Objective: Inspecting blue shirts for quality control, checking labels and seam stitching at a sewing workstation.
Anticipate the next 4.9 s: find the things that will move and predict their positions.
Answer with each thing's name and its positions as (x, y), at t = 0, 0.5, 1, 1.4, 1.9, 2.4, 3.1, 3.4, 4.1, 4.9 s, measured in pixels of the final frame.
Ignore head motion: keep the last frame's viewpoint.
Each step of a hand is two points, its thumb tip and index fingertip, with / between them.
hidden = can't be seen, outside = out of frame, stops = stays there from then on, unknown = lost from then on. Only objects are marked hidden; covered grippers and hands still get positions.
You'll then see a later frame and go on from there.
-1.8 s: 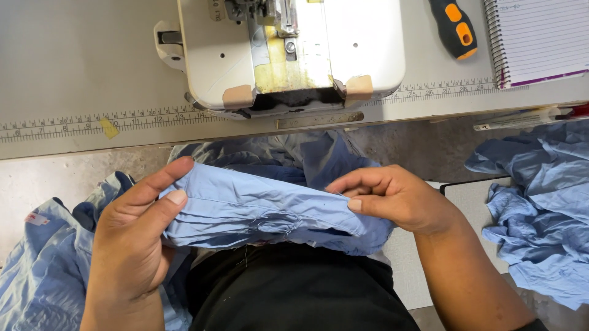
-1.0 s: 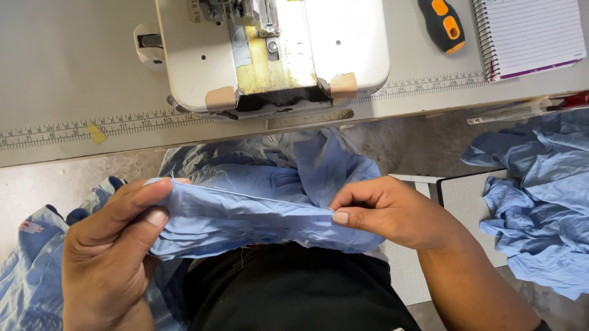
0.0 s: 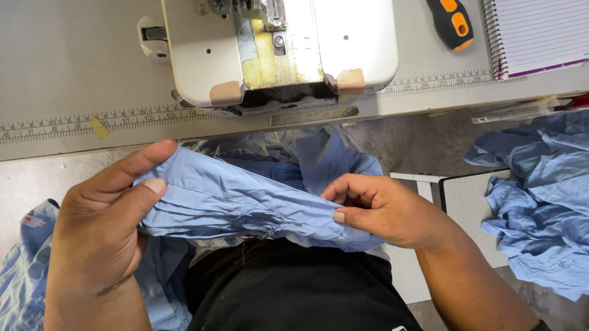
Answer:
light blue shirt: (271, 202) (270, 203) (271, 205) (272, 205) (271, 205) (251, 207) (220, 125) (221, 127) (224, 122) (208, 113)
left hand: (164, 184)/(165, 147) (167, 188)/(169, 149) (160, 191)/(164, 159) (158, 191)/(163, 157) (157, 192)/(168, 162) (106, 153)/(99, 131) outside outside outside outside
right hand: (334, 214)/(321, 207) (329, 216)/(314, 200) (331, 215)/(321, 222) (330, 214)/(325, 224) (325, 209)/(325, 220) (293, 235)/(293, 236) (266, 136)/(265, 140) (265, 143)/(271, 140) (277, 136)/(282, 120) (271, 153)/(269, 159)

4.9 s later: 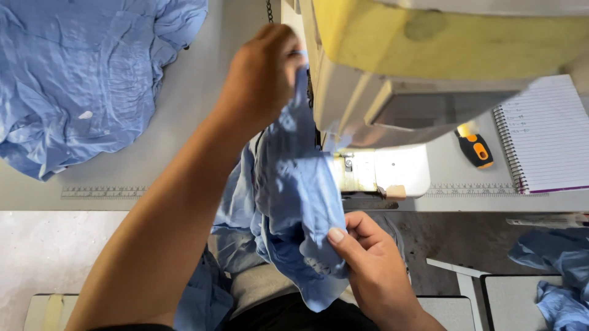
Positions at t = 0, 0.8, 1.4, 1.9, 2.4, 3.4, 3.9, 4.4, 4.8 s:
light blue shirt: (293, 198) (282, 268) (277, 259) (272, 268) (271, 267) (271, 265) (273, 264) stops
left hand: (285, 60)/(286, 69) (226, 248)/(235, 224) (277, 297)/(278, 299) (269, 307)/(270, 317) (276, 309)/(265, 311) (289, 312)/(282, 314) (288, 311)/(279, 312) (287, 294)/(288, 289) (311, 298)/(297, 298)
right hand: (333, 232)/(330, 235) (321, 309)/(331, 317) (315, 327)/(319, 324) (318, 320)/outside outside/(316, 316) (352, 305)/(346, 313) (322, 313)/(322, 296) (333, 298)/(331, 309) (331, 292)/(330, 300)

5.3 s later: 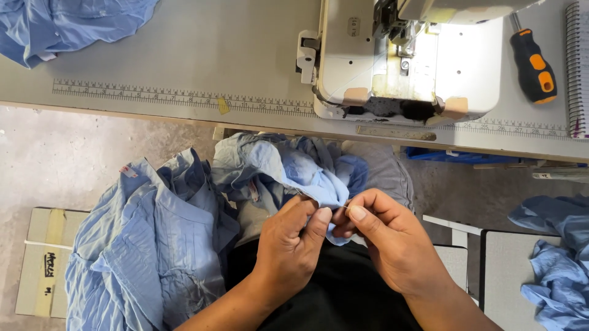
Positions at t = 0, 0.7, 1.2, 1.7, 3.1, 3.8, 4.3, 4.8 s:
left hand: (324, 212)/(320, 227) (327, 218)/(320, 240) (333, 230)/(320, 249) (321, 230)/(311, 249) (321, 238)/(328, 242) (316, 223)/(316, 229) (313, 229)/(328, 202) (335, 219)/(343, 203)
right hand: (354, 208)/(347, 217) (367, 214)/(370, 222) (358, 235)/(359, 244) (376, 217)/(380, 230) (334, 234)/(331, 227) (342, 242)/(348, 246) (358, 243)/(367, 250) (364, 239)/(365, 245)

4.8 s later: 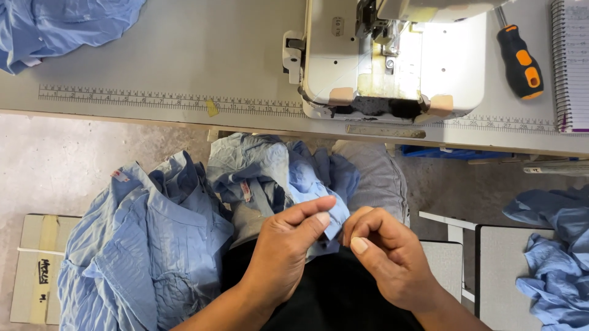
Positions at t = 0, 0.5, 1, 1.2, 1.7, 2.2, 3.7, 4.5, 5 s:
left hand: (328, 219)/(336, 203) (313, 203)/(318, 183) (319, 221)/(319, 189) (317, 219)/(316, 186) (319, 222)/(318, 185) (307, 217)/(308, 199) (311, 214)/(316, 182) (299, 218)/(312, 191) (317, 244)/(329, 199)
right hand: (356, 239)/(357, 245) (372, 213)/(368, 203) (333, 225)/(345, 213) (342, 223)/(347, 222) (329, 230)/(350, 207) (351, 216)/(352, 214) unknown

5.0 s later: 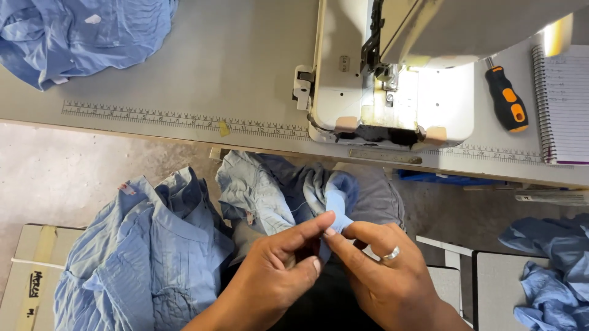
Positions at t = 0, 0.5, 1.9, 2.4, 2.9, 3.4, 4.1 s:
left hand: (321, 261)/(333, 218) (319, 265)/(336, 227) (327, 247)/(336, 229) (338, 253)/(342, 254) (317, 243)/(315, 253) (316, 235)/(328, 237) (307, 252)/(328, 241)
right hand: (341, 251)/(332, 233) (368, 258)/(363, 254) (372, 244)/(373, 252) (362, 250)/(362, 262) (393, 231)/(394, 240) (455, 240)/(482, 214) (338, 255)/(339, 250)

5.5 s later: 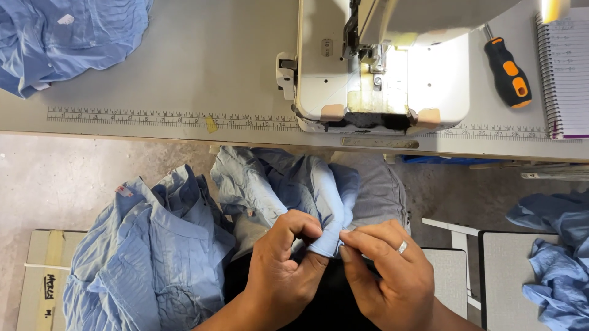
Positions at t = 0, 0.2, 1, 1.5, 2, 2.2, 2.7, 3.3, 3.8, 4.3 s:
light blue shirt: (290, 191) (290, 192) (290, 192) (308, 204) (284, 214) (304, 247) (324, 203) (274, 198) (312, 128) (313, 133)
left hand: (329, 241)/(316, 237) (331, 242)/(319, 240) (328, 241)/(317, 238) (298, 235)/(302, 235) (216, 231)/(227, 215) (203, 216)/(201, 197) (318, 221)/(350, 202) (235, 75)/(254, 48) outside outside
right hand: (346, 246)/(342, 234) (346, 243)/(344, 236) (353, 248)/(348, 239) (377, 240)/(375, 228) (344, 251)/(349, 256) (425, 274)/(429, 260) (343, 238)/(338, 203) (332, 227)/(339, 237) (345, 176)/(344, 186) (350, 163)/(351, 179)

